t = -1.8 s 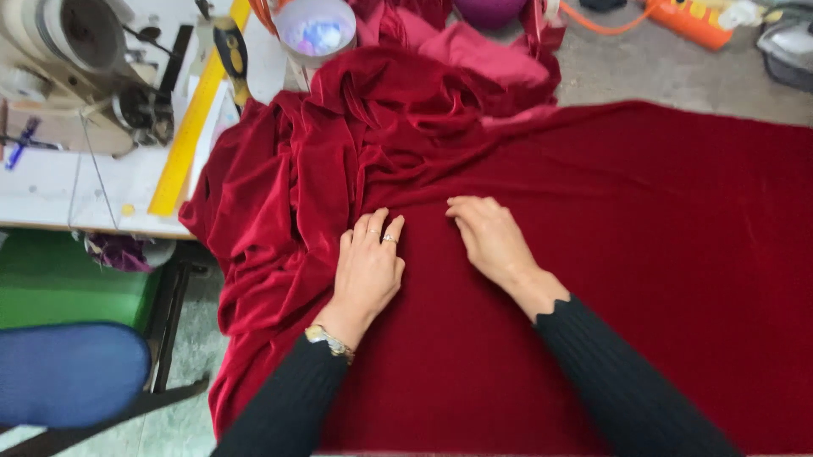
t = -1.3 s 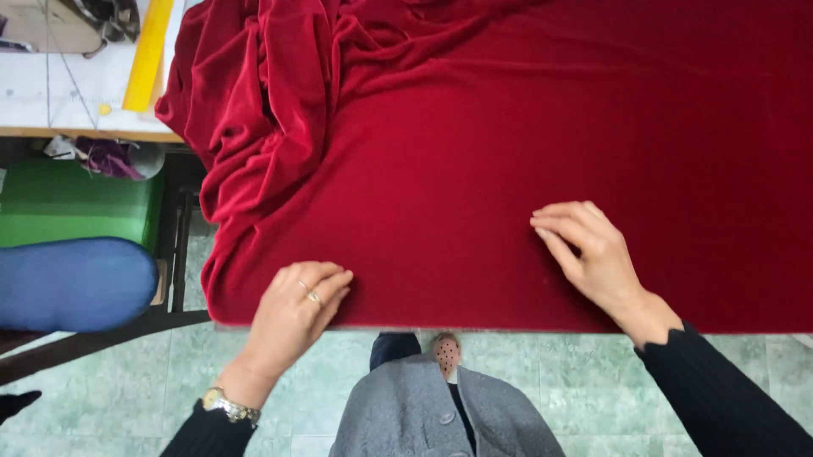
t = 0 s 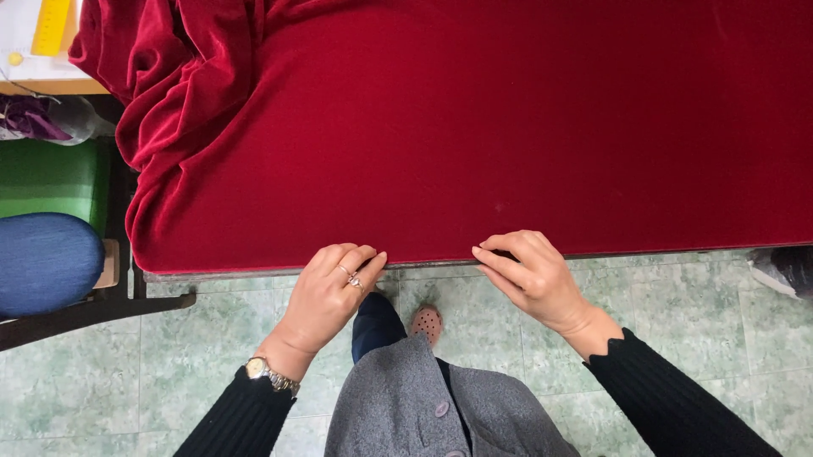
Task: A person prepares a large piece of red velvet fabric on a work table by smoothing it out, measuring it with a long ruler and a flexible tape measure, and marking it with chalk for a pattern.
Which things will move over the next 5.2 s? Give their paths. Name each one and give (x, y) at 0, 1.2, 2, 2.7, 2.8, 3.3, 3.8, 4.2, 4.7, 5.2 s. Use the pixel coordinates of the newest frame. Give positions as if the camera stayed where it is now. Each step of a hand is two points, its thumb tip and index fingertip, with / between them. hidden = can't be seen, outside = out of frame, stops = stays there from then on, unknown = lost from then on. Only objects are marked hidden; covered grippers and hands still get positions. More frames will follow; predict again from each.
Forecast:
large red velvet fabric: (508, 83) (479, 82) (454, 96) (458, 95) (451, 94) (437, 93) (437, 95) (435, 93) (440, 96) (460, 75)
left hand: (378, 270)/(382, 257) (305, 275)/(304, 257) (270, 275)/(271, 268) (223, 265)/(230, 249) (158, 238)/(156, 226) (170, 221)/(162, 218) (154, 235)/(148, 236) (152, 248)/(139, 237) (215, 272)/(227, 261) (232, 279)/(229, 271)
right hand: (482, 262)/(476, 253) (417, 272)/(410, 260) (409, 269)/(404, 263) (407, 268)/(401, 264) (409, 269)/(402, 264) (411, 274)/(399, 261) (410, 272)/(400, 261) (410, 272)/(399, 259) (409, 271)/(399, 260) (395, 257)/(393, 243)

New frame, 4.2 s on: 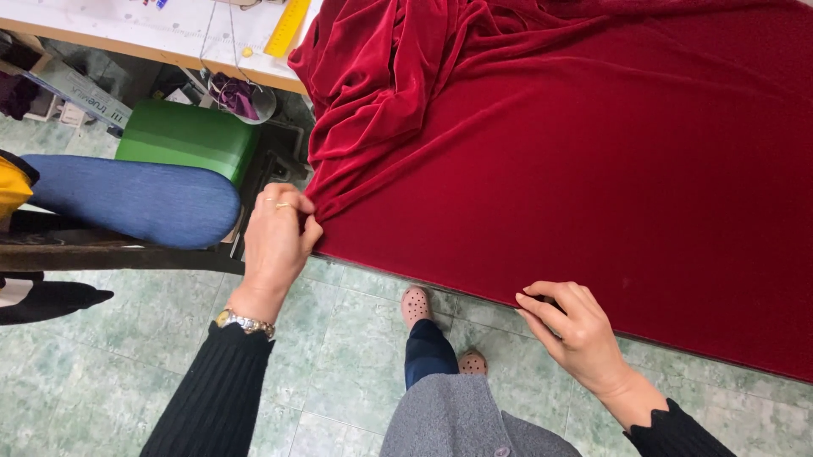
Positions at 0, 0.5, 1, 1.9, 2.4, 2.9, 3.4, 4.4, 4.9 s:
large red velvet fabric: (603, 159) (606, 162) (639, 149) (596, 142) (571, 146) (579, 140) (626, 136) (670, 151) (670, 147)
left hand: (310, 223)/(306, 211) (351, 257)/(366, 251) (373, 268)/(371, 260) (392, 272)/(370, 270) (392, 253)/(372, 257) (385, 245)/(368, 249) (365, 165)/(366, 158) (421, 103)/(439, 89) (409, 91)/(407, 36)
right hand: (524, 311)/(519, 296) (523, 310)/(519, 297) (522, 293)/(524, 279) (505, 82)/(507, 69) (512, 77)/(516, 70) (533, 84)/(540, 52) (566, 298)/(565, 282) (579, 307)/(576, 302) (580, 307)/(575, 302)

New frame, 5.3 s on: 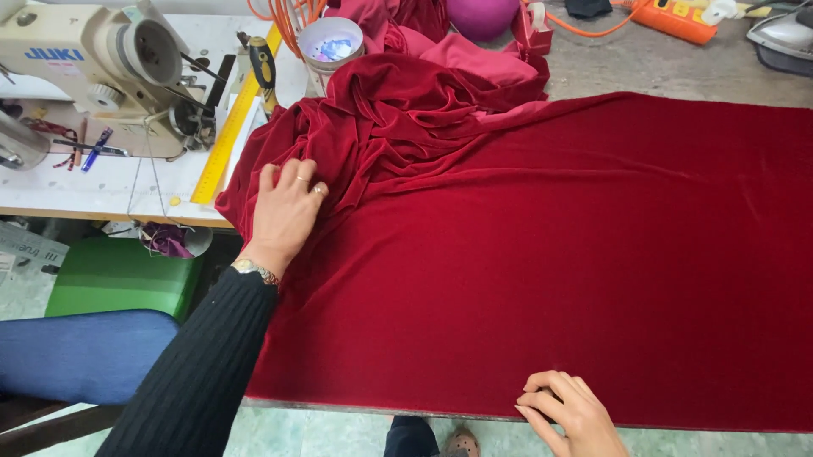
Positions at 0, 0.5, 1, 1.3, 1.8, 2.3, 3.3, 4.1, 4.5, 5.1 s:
large red velvet fabric: (559, 244) (561, 242) (560, 242) (555, 244) (531, 257) (543, 265) (565, 261) (565, 266) (562, 264) (559, 264)
left hand: (319, 199)/(321, 190) (319, 188)/(314, 182) (305, 178)/(311, 182) (348, 239)/(357, 231) (337, 372)/(342, 358) (358, 415)/(363, 402) (467, 415)/(472, 402) (489, 424)/(491, 407) (479, 422)/(483, 409) (467, 420)/(480, 409)
right hand: (521, 407)/(521, 407) (523, 409)/(520, 406) (525, 409)/(521, 407) (523, 407)/(526, 405) (532, 416)/(529, 407) (574, 405)/(569, 402) (646, 403)/(635, 392) (590, 434)/(584, 418) stops

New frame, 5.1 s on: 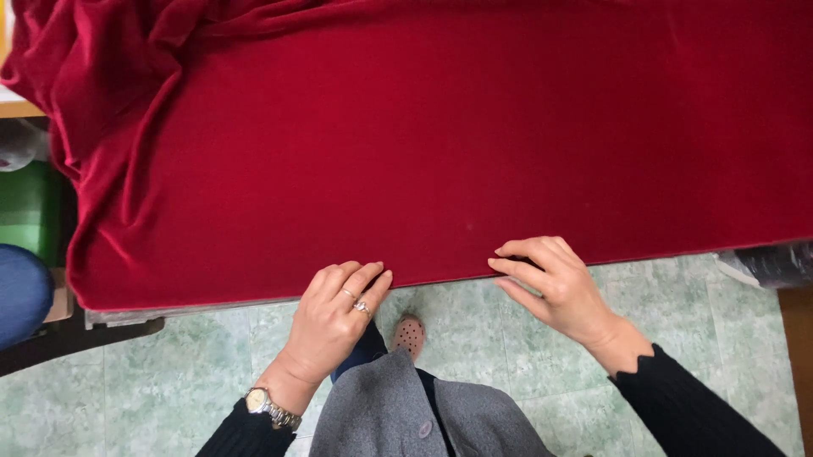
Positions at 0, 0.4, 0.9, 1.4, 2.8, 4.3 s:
large red velvet fabric: (464, 95) (448, 103) (409, 110) (389, 114) (371, 117) (407, 113)
left hand: (376, 286)/(388, 273) (288, 299)/(292, 285) (237, 309)/(229, 291) (207, 309)/(203, 294) (81, 277)/(80, 287) (260, 308)/(275, 293)
right hand: (496, 280)/(492, 263) (426, 292)/(417, 283) (393, 297)/(382, 281) (368, 294)/(355, 279) (335, 297)/(317, 286) (364, 292)/(357, 288)

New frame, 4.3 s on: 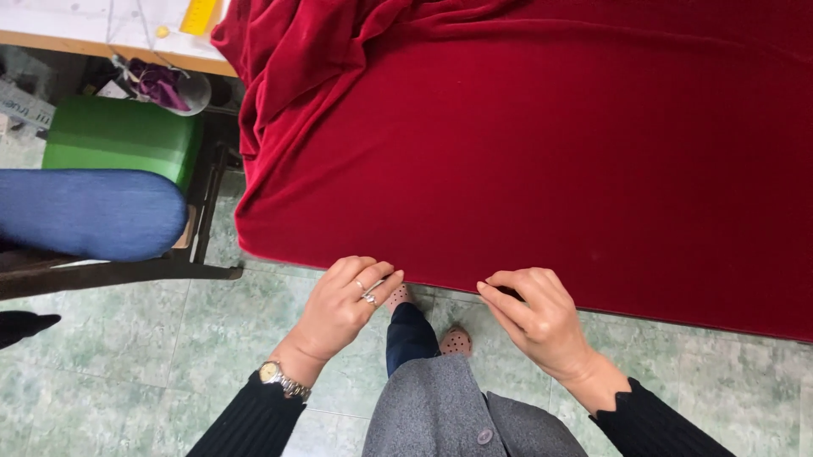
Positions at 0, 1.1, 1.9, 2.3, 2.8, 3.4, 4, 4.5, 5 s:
large red velvet fabric: (578, 133) (646, 136) (685, 142) (469, 149) (469, 149) (469, 149) outside outside outside
left hand: (384, 282)/(400, 272) (467, 292)/(476, 278) (499, 301)/(511, 286) (558, 260)/(567, 256) (657, 212)/(671, 200) outside outside outside outside
right hand: (484, 293)/(481, 288) (601, 305)/(617, 297) (743, 331)/(757, 322) outside outside outside outside outside outside

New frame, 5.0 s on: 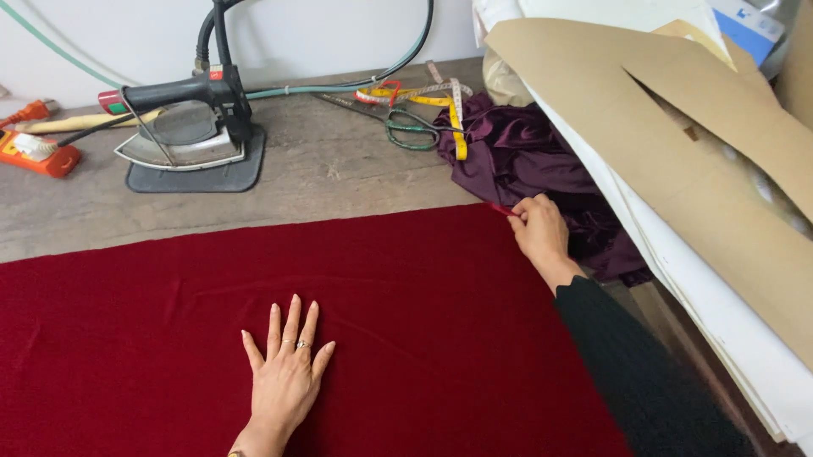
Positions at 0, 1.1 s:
large red velvet fabric: (197, 349) (226, 331)
right hand: (512, 218)/(516, 217) (487, 276)/(485, 252)

